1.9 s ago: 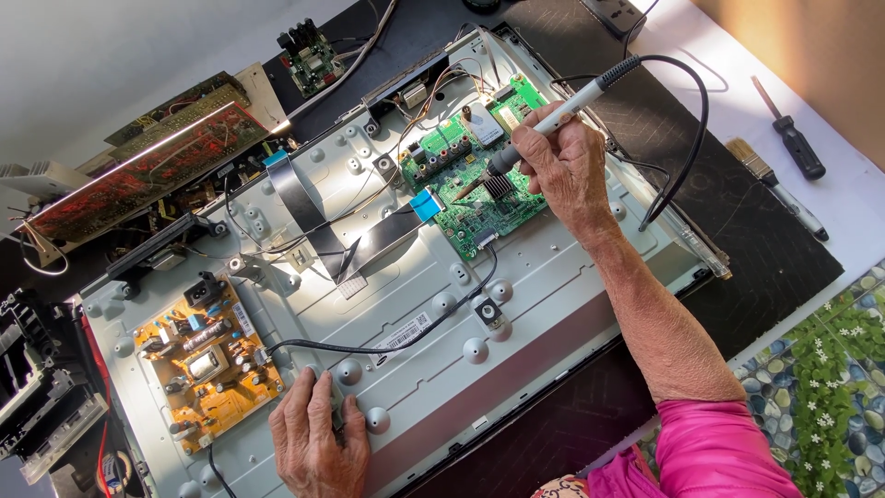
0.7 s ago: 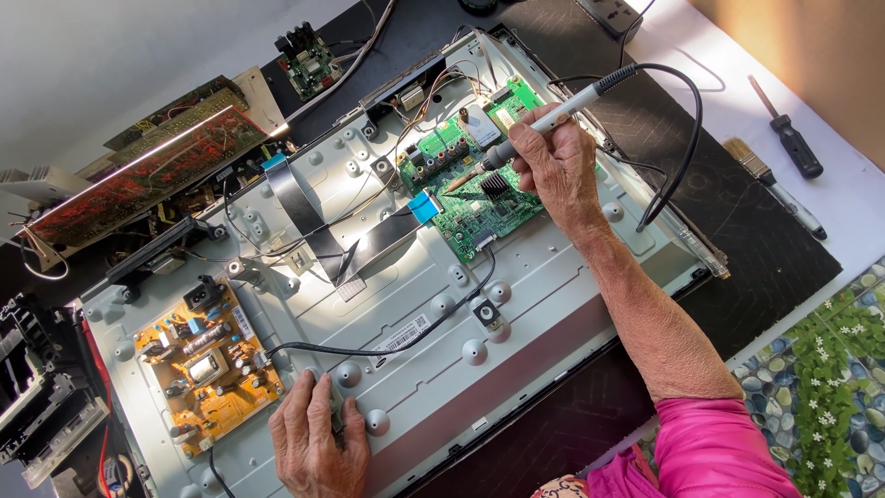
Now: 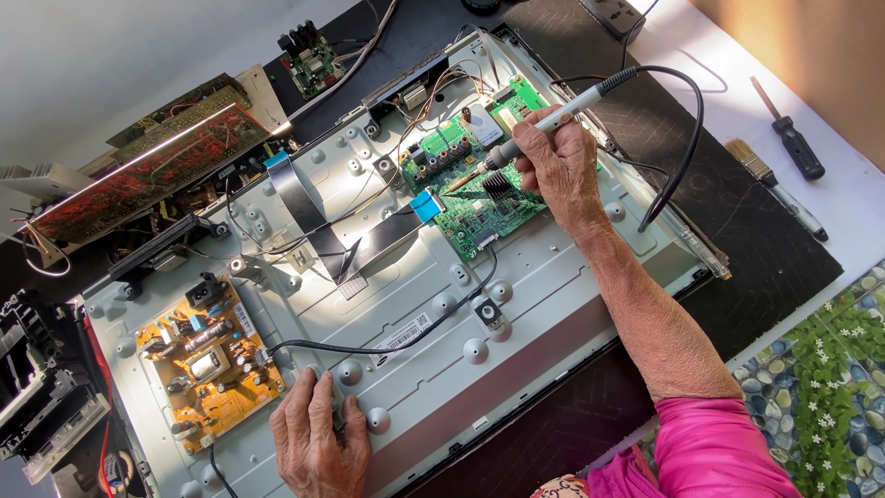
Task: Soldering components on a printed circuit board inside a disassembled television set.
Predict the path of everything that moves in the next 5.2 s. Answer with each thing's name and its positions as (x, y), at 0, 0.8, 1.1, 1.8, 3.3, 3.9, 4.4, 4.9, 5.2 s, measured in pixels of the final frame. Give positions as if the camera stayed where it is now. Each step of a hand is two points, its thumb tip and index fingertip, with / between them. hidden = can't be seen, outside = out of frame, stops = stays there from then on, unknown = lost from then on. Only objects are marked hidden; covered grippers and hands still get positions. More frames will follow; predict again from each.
soldering iron with white handle: (545, 126) (546, 126) (546, 126) (546, 126) (559, 141) (559, 144) stops
right hand: (517, 126)/(518, 132) (519, 127)/(520, 133) (519, 127)/(518, 135) (521, 125)/(521, 134) (534, 140)/(534, 148) (534, 145)/(533, 150) (532, 148)/(534, 153) stops

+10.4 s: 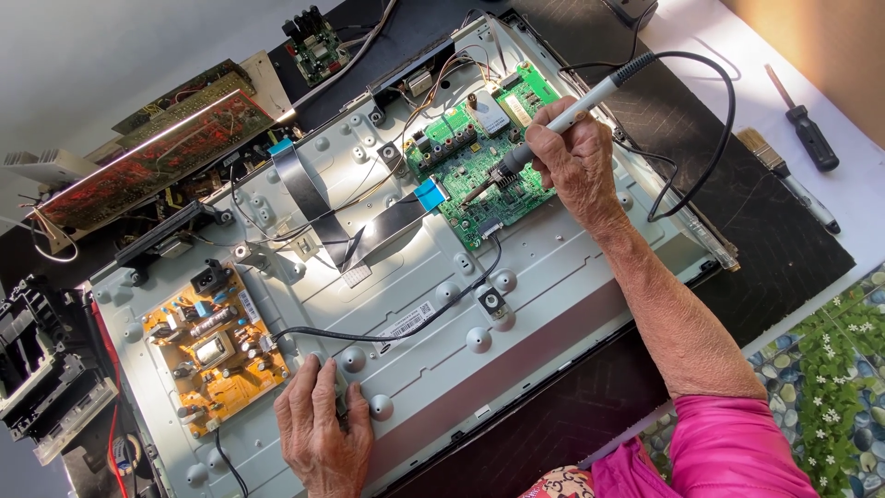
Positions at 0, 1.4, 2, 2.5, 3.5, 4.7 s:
soldering iron with white handle: (559, 125) (546, 117) (537, 121) (537, 122) (536, 124) (554, 122)
right hand: (531, 130)/(534, 133) (523, 121)/(522, 120) (510, 125)/(512, 128) (509, 127)/(510, 128) (507, 134)/(514, 135) (528, 123)/(531, 128)

